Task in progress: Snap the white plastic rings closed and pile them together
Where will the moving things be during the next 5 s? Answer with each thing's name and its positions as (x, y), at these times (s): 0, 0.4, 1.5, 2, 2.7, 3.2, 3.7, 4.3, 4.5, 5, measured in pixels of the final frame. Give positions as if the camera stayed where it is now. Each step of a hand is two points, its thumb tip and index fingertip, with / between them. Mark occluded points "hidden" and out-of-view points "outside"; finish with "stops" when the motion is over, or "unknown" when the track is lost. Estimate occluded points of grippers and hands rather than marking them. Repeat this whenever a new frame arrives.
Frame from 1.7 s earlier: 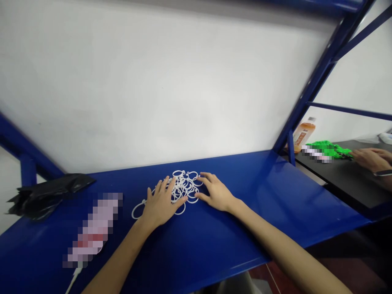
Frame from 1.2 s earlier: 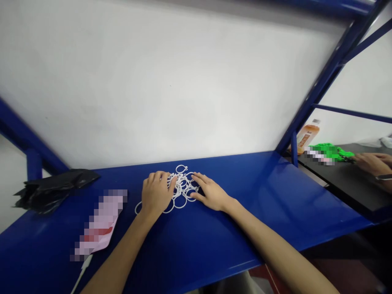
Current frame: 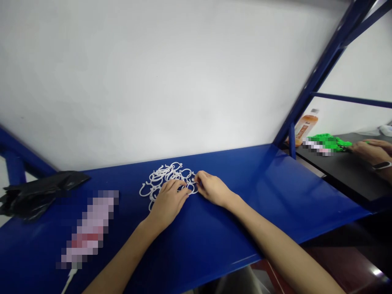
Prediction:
white plastic ring: (192, 187) (196, 187) (201, 186) (195, 188) (190, 196) (192, 197) (227, 170) stops
white plastic ring: hidden hidden hidden hidden (194, 178) (194, 178) (194, 178) (190, 181) (189, 185) (192, 199)
left hand: (187, 194)/(190, 194) (188, 196)/(194, 194) (187, 192)/(193, 185) (188, 189)/(188, 187) (182, 187)/(182, 189) (185, 190)/(185, 193) (188, 196)/(191, 190) (184, 187)/(184, 175) (183, 186)/(184, 180) (186, 190)/(188, 190)
right hand: (199, 185)/(196, 182) (201, 182)/(196, 181) (199, 182)/(196, 184) (197, 184)/(192, 186) (192, 189)/(190, 193) (192, 191)/(189, 195) (227, 164)/(225, 163) (193, 186)/(194, 186) (189, 185)/(193, 191) (189, 193)/(187, 197)

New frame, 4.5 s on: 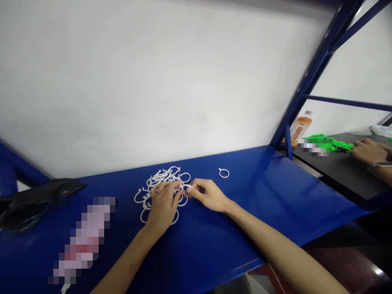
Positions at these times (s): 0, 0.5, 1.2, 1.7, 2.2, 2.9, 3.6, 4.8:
white plastic ring: (187, 189) (190, 203) (196, 196) (223, 174) (229, 170) (233, 171) stops
white plastic ring: hidden hidden hidden hidden (187, 199) (187, 196) (188, 202) (232, 167)
left hand: (180, 190)/(181, 184) (184, 195)/(186, 195) (187, 196)/(184, 196) (184, 201)/(185, 204) (189, 202)/(186, 207) (190, 200)/(187, 201) (179, 192)/(182, 195) (188, 202)/(187, 206)
right hand: (187, 190)/(190, 195) (187, 198)/(184, 202) (194, 191)/(190, 187) (222, 169)/(222, 172) (230, 165)/(228, 169) (188, 192)/(185, 193) (186, 197)/(184, 197) (233, 163)/(231, 165)

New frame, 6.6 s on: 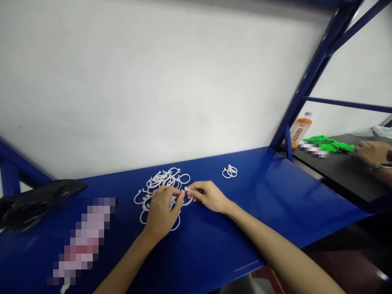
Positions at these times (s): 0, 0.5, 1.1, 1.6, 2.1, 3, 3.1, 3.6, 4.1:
white plastic ring: (186, 196) (179, 199) (185, 204) (185, 206) (231, 158) hidden hidden hidden hidden
white plastic ring: hidden hidden hidden hidden hidden (206, 184) (202, 185) (203, 204) (202, 197)
left hand: (181, 193)/(180, 196) (178, 190)/(174, 194) (183, 196)/(175, 205) (183, 195)/(175, 201) (183, 194)/(181, 198) (199, 193)/(201, 193) (196, 194)/(198, 195) (201, 198)/(205, 194) (195, 192)/(196, 194)
right hand: (187, 191)/(185, 196) (184, 200)/(181, 188) (188, 197)/(178, 196) (189, 198)/(178, 198) (233, 156)/(230, 157) (209, 173)/(206, 173) (198, 185)/(197, 185) (200, 199)/(199, 202) (200, 191)/(196, 192)

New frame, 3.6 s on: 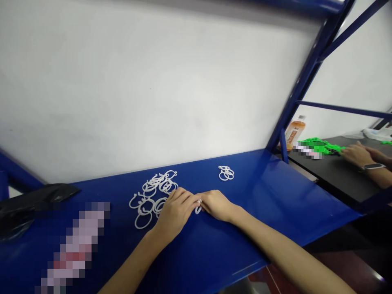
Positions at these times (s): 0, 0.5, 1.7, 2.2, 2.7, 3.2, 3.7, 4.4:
white plastic ring: (198, 207) (198, 200) (225, 173) (219, 172) stops
white plastic ring: hidden hidden hidden (181, 184) (193, 201) (191, 199) (197, 206) (218, 172)
left hand: (197, 201)/(201, 197) (191, 195)/(192, 197) (171, 189)/(170, 185) (182, 189)/(181, 191) (192, 196)/(193, 190) (188, 194)/(190, 187) (190, 196)/(190, 200) (176, 193)/(181, 190)
right hand: (197, 202)/(196, 205) (196, 194)/(193, 195) (226, 162)/(227, 164) (193, 182)/(194, 186) (192, 190)/(191, 195) (192, 193)/(190, 200) (196, 200)/(190, 202) (216, 171)/(216, 173)

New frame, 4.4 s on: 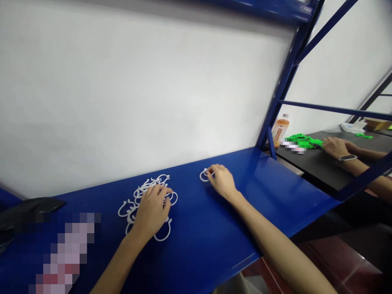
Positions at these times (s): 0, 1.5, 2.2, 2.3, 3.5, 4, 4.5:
white plastic ring: (171, 198) (184, 198) (189, 199) (194, 190) hidden hidden hidden
white plastic ring: hidden hidden hidden (169, 196) (183, 195) (183, 198) (185, 205)
left hand: (168, 197)/(172, 194) (182, 199)/(182, 192) (180, 199)/(177, 198) (178, 198)/(174, 196) (187, 201)/(186, 201) (179, 193)/(177, 197) (181, 198)/(178, 195)
right hand: (207, 172)/(208, 174) (187, 191)/(184, 185) (190, 193)/(188, 195) (194, 186)/(192, 187) (185, 196)/(184, 198) (183, 198)/(180, 192) (184, 198)/(182, 201)

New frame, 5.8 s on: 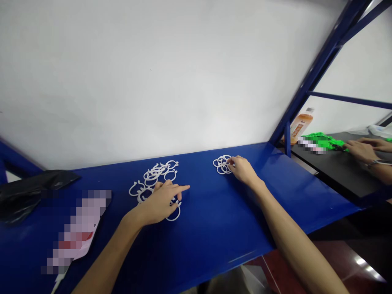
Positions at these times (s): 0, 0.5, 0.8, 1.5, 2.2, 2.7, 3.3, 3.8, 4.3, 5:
white plastic ring: (173, 212) (182, 202) (195, 195) (200, 197) (199, 197) (238, 163) hidden hidden hidden hidden
white plastic ring: hidden hidden hidden hidden hidden hidden (188, 188) (190, 189) (194, 192) (210, 176)
left hand: (175, 202)/(190, 190) (185, 194)/(184, 195) (192, 188)/(190, 188) (194, 190)/(195, 193) (192, 187)/(194, 194) (188, 184)/(182, 186) (189, 188)/(188, 180) (191, 187)/(194, 185) (191, 187)/(196, 189) (189, 182)/(191, 178)
right hand: (229, 164)/(227, 164) (230, 161)/(228, 160) (203, 179)/(203, 176) (200, 191)/(197, 193) (196, 192)/(197, 193) (240, 161)/(241, 161) (231, 162)/(236, 163) (224, 159)/(225, 161) (198, 189)/(193, 180) (211, 171)/(210, 172)

